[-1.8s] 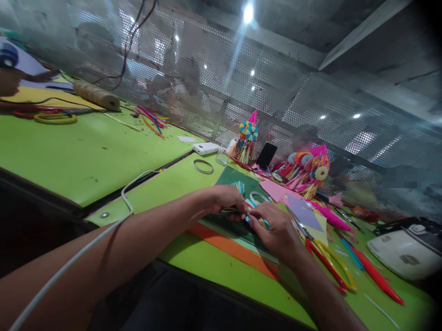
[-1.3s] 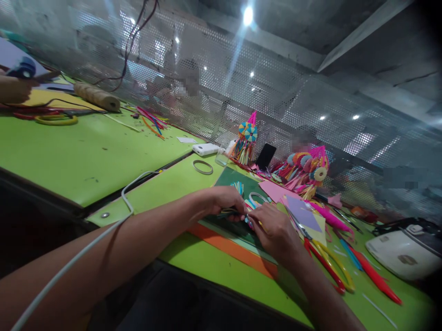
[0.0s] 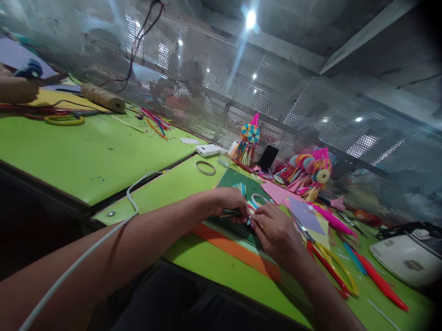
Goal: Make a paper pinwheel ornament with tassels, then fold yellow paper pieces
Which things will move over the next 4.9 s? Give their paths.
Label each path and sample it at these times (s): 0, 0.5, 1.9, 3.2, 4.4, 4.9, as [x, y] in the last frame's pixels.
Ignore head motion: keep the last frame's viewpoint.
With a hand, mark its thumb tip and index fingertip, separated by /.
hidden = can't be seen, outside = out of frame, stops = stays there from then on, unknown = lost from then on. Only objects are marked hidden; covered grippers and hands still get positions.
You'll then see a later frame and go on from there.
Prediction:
right hand: [254, 221]/[250, 225] [254, 220]/[254, 228] [264, 216]/[261, 216] [256, 217]/[251, 219] [257, 215]/[254, 219] [254, 212]/[256, 218]

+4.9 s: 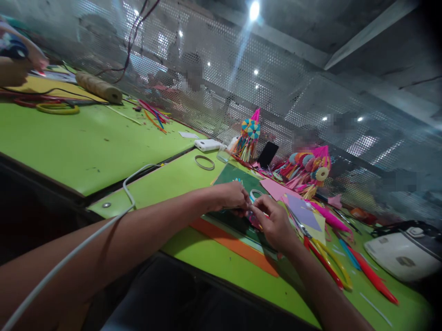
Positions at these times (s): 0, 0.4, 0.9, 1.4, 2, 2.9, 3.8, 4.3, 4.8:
multicolored paper pinwheel with tassels: [255, 219] [255, 220] [255, 220] [256, 221] [260, 227] [251, 216] [250, 214] [252, 212] [257, 216]
left hand: [250, 211]/[252, 212] [251, 210]/[253, 212] [255, 208]/[254, 204] [251, 208]/[258, 207] [259, 214]/[272, 220] [261, 202]/[255, 200] [263, 202]/[254, 200] [260, 200]/[255, 197] [260, 204]/[252, 204]
right hand: [252, 207]/[254, 213] [251, 205]/[255, 212] [255, 204]/[257, 200] [259, 207]/[258, 202] [263, 212]/[259, 206] [258, 204]/[254, 211] [258, 200]/[256, 211] [259, 195]/[255, 206] [270, 190]/[265, 197]

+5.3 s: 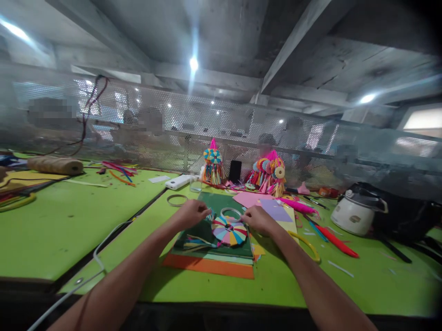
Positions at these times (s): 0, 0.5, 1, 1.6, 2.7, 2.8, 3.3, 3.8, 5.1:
multicolored paper pinwheel with tassels: [230, 232] [230, 232] [241, 225] [241, 227] [219, 181] [216, 180] [217, 176] [210, 176] [213, 181]
thin white tape roll: [231, 215] [234, 210] [273, 193] [271, 212] stops
left hand: [210, 210]/[204, 218] [216, 206]/[214, 211] [232, 220]/[225, 219] [229, 220]/[225, 221] [214, 179]/[219, 182] [211, 177]/[215, 181] [211, 174]/[218, 174] [204, 172]/[210, 174] [208, 176]/[213, 177]
right hand: [241, 217]/[247, 225] [243, 213]/[245, 215] [279, 201]/[278, 203] [246, 218]/[255, 224] [231, 202]/[225, 200] [220, 214]/[216, 206] [212, 228]/[207, 222] [211, 237]/[209, 233] [228, 219]/[227, 221]

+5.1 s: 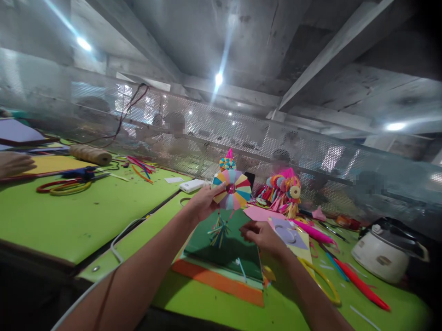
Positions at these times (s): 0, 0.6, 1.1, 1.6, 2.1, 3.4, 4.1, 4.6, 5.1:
multicolored paper pinwheel with tassels: [231, 189] [214, 178] [217, 174] [236, 192] [239, 201] [244, 211] [240, 212] [231, 192] [221, 184]
light blue paper strip scrap: [242, 269] [265, 304] [273, 318] stops
left hand: [228, 184]/[232, 186] [210, 172]/[212, 174] [207, 170]/[215, 172] [227, 182]/[236, 184] [237, 192]/[243, 192] [239, 194]/[246, 198] [242, 203]/[244, 199] [230, 186]/[232, 182] [219, 176]/[224, 174]
right hand: [242, 232]/[239, 234] [257, 279]/[251, 286] [229, 245]/[225, 243] [261, 196]/[250, 200] [252, 204]/[247, 203] [246, 179]/[240, 183] [246, 181]/[241, 185] [240, 190]/[224, 197] [230, 209]/[214, 216]

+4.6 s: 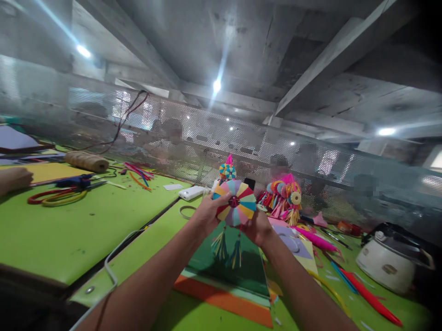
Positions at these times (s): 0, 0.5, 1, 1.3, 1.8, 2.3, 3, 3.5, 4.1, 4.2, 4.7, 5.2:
multicolored paper pinwheel with tassels: [234, 201] [224, 193] [224, 197] [225, 197] [225, 196] [229, 205] [231, 215] stops
left hand: [233, 195]/[235, 191] [223, 185]/[226, 182] [224, 187]/[227, 185] [225, 189]/[228, 186] [224, 188]/[227, 187] [224, 193]/[228, 193] [227, 206]/[229, 205] [227, 204]/[230, 202] stops
right hand: [244, 199]/[227, 206] [234, 220]/[218, 227] [230, 246]/[222, 244] [232, 247]/[224, 245] [242, 226]/[224, 238] [240, 256]/[230, 257] [239, 260]/[233, 253] [244, 252]/[245, 261] [211, 264]/[218, 242] [214, 261]/[221, 239] [203, 265]/[212, 248] [204, 270]/[212, 251]

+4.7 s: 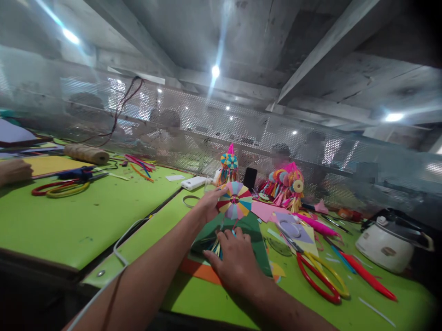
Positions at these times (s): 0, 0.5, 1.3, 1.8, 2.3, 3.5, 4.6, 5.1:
multicolored paper pinwheel with tassels: [234, 200] [235, 200] [244, 205] [244, 207] [245, 207] [241, 204] [249, 208] [241, 199]
left hand: [230, 189]/[234, 187] [230, 189]/[235, 189] [237, 192]/[243, 191] [239, 192]/[243, 192] [239, 194]/[245, 195] [239, 192]/[242, 191] [241, 188]/[246, 185] [229, 183]/[236, 179]
right hand: [207, 250]/[216, 235] [209, 254]/[215, 237] [244, 214]/[258, 188] [239, 227]/[247, 194] [240, 223]/[248, 195] [244, 225]/[255, 196] [268, 205]/[260, 191] [264, 202]/[255, 194]

